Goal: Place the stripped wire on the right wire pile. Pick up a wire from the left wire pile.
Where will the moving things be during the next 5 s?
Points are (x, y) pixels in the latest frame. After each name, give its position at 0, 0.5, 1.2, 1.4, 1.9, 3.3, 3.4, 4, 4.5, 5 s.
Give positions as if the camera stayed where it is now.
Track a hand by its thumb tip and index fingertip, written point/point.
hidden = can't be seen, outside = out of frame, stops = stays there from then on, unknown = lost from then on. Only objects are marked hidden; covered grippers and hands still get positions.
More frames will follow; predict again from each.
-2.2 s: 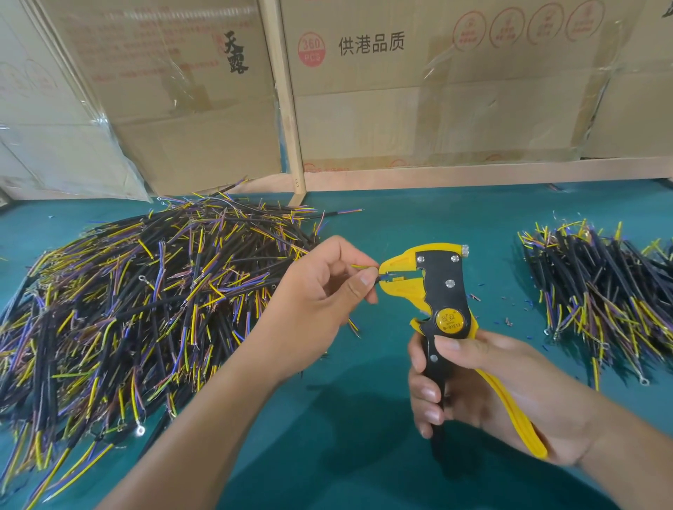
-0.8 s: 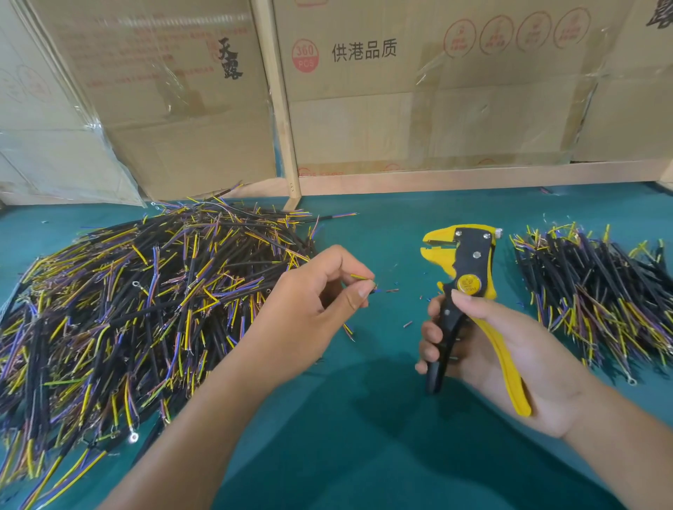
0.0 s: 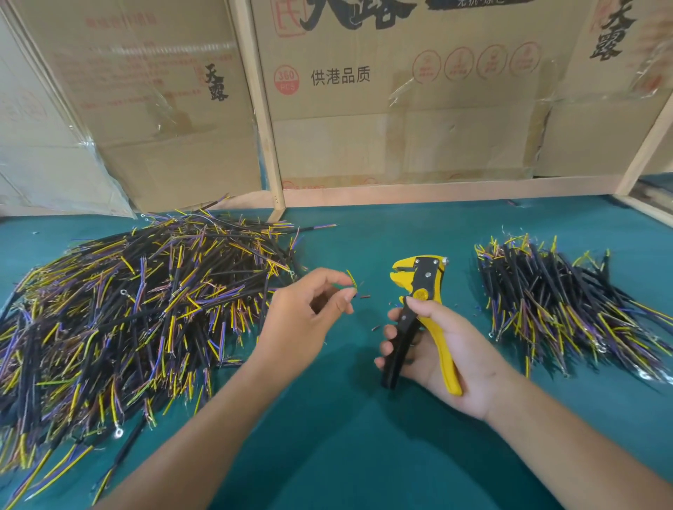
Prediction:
yellow and black wire stripper: (421, 300) (428, 300) (429, 296) (423, 297) (419, 299) (414, 301) (414, 301) (407, 305) (401, 312) (393, 318)
black wire with colored cores: (348, 288) (473, 214) hidden hidden hidden hidden hidden hidden hidden hidden
black wire with colored cores: hidden hidden (306, 312) (306, 312) (306, 302) (286, 288) (302, 289) (329, 285) (330, 291) (323, 294)
left hand: (350, 290)/(354, 290) (460, 208)/(476, 216) (307, 270)/(315, 274) (287, 308)/(312, 293) (288, 302)/(307, 292) (286, 269)/(286, 278) (302, 269)/(297, 276) (336, 280)/(333, 284) (307, 261)/(325, 257) (293, 249)/(295, 255)
right hand: (400, 301)/(386, 318) (406, 297)/(399, 314) (409, 296)/(394, 310) (403, 300)/(390, 314) (400, 303)/(387, 316) (397, 306)/(381, 321) (396, 305)/(381, 320) (379, 333)/(371, 325) (375, 347)/(366, 333) (370, 360)/(360, 345)

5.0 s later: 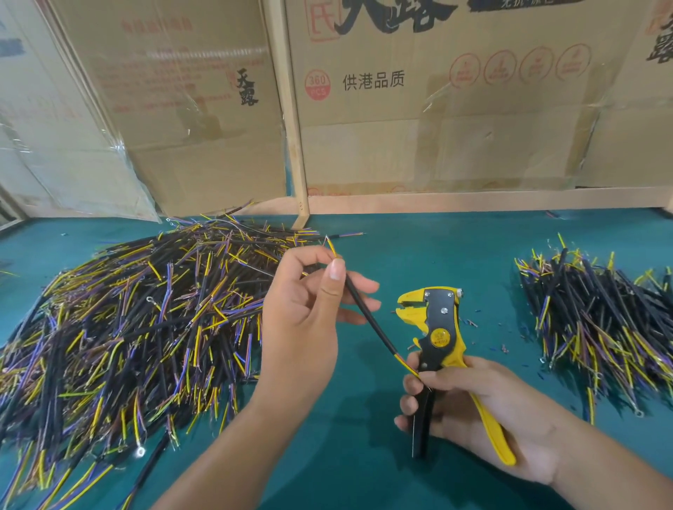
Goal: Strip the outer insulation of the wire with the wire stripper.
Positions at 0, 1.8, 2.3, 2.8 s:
black wire with colored cores: (366, 311) (357, 297) (363, 298) hidden
left hand: (335, 261)/(336, 267) (364, 288)/(379, 289) (369, 294)/(382, 297) unknown

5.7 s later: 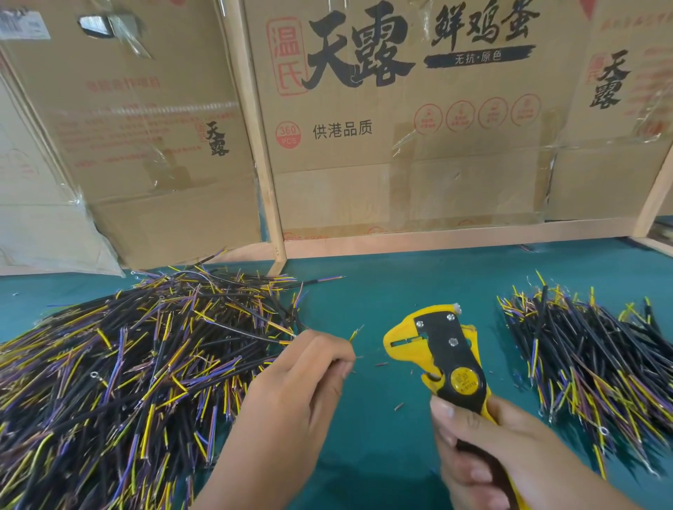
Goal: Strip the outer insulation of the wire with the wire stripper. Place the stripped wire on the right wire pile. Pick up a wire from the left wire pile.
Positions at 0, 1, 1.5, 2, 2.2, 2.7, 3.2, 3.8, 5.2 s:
black wire with colored cores: hidden (404, 398) (507, 291) hidden hidden hidden hidden hidden hidden
black wire with colored cores: hidden hidden hidden hidden (267, 325) (338, 324) (374, 340) (328, 346) (336, 358)

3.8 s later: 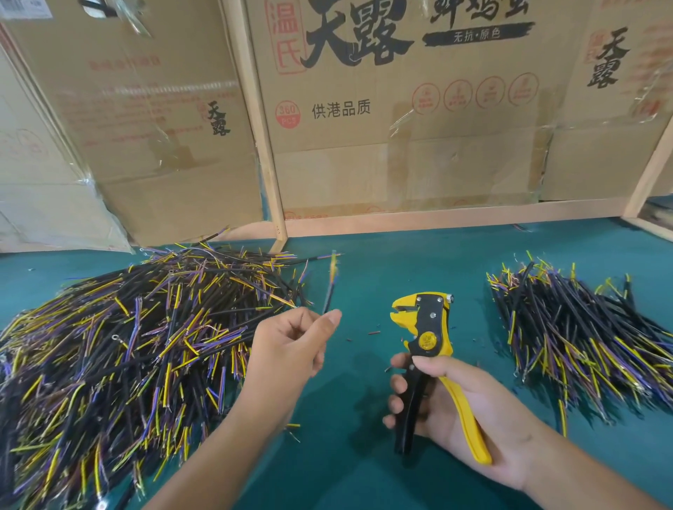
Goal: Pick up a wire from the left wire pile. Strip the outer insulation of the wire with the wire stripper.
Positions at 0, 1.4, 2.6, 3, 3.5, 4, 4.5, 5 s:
yellow and black wire stripper: (428, 344) (422, 349) (420, 350) (420, 351) (425, 347) (440, 340) (423, 358) (421, 360)
black wire with colored cores: (324, 312) (331, 322) (338, 319) (348, 329) (353, 337) (338, 320) (337, 327) (337, 334)
left hand: (335, 313)/(312, 349) (337, 318)/(350, 304) (345, 314)/(355, 319) (350, 317)/(358, 333) (357, 323)/(356, 344) (345, 318)/(352, 323) (346, 327)/(359, 325) (348, 345)/(364, 322)
right hand: (404, 367)/(381, 367) (404, 372)/(380, 372) (403, 374)/(379, 377) (400, 378)/(379, 376) (410, 375)/(382, 372) (418, 351)/(388, 366) (403, 372)/(377, 388) (402, 378)/(377, 394)

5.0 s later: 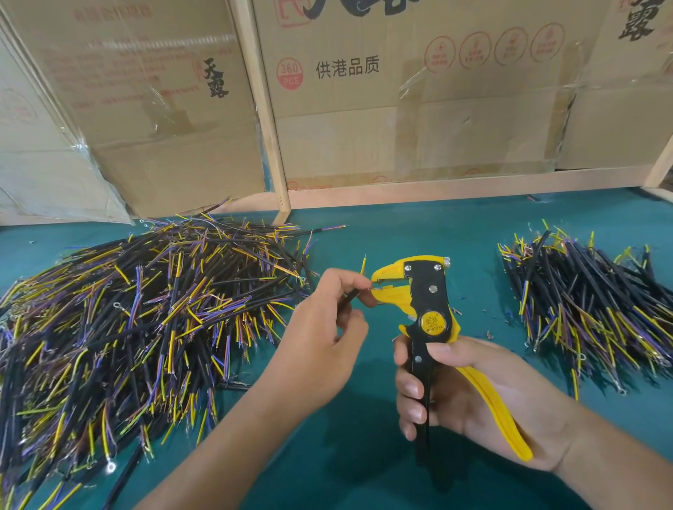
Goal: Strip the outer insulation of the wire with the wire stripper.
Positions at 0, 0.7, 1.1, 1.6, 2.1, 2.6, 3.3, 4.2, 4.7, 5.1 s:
yellow and black wire stripper: (433, 326) (445, 319) (453, 312) (433, 325) (428, 330) (430, 330) (431, 332) (436, 332) (443, 321) (472, 294)
black wire with colored cores: (345, 301) (349, 303) (349, 292) (350, 288) (351, 289) (353, 289) (355, 290) (358, 301) (360, 303) (335, 293)
left hand: (356, 312)/(373, 289) (356, 311)/(377, 291) (344, 292)/(364, 290) (344, 288)/(365, 287) (346, 288)/(366, 278) (351, 290)/(365, 283) (356, 293)/(365, 282) (365, 309)/(375, 290) (368, 307)/(371, 289) (347, 292)/(347, 278)
right hand: (413, 344)/(386, 361) (416, 337)/(429, 369) (426, 327)/(441, 362) (414, 340)/(382, 361) (411, 339)/(381, 365) (405, 358)/(373, 361) (408, 363)/(382, 365) (405, 360)/(416, 375) (414, 339)/(430, 370) (444, 300)/(440, 331)

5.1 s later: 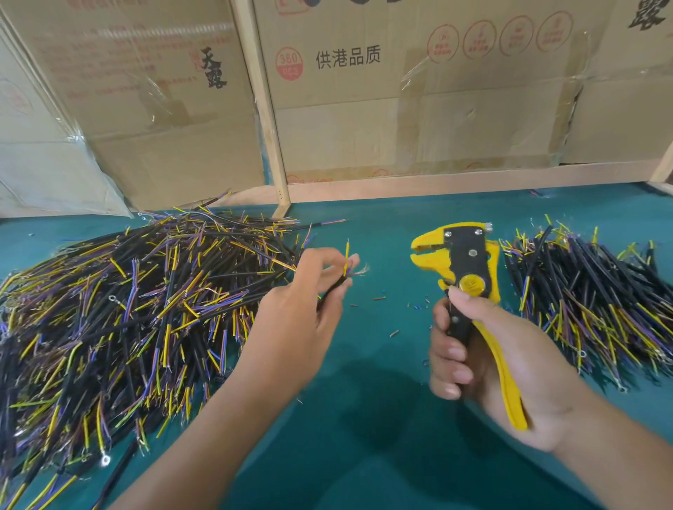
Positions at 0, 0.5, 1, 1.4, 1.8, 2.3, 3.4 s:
yellow and black wire stripper: (471, 289) (454, 304) (447, 308) (443, 311) (437, 316) stops
black wire with colored cores: (332, 287) (347, 292) (332, 293) (339, 302) (325, 311) (346, 298) (347, 305)
left hand: (344, 287)/(344, 272) (356, 297)/(373, 243) (349, 287)/(352, 276) (339, 267)/(351, 287) (330, 270)/(353, 308) (373, 299)/(376, 298) (347, 273)/(380, 258)
right hand: (442, 296)/(438, 327) (428, 314)/(413, 335) (422, 323)/(409, 342) (417, 327)/(405, 346) (413, 332)/(399, 352) stops

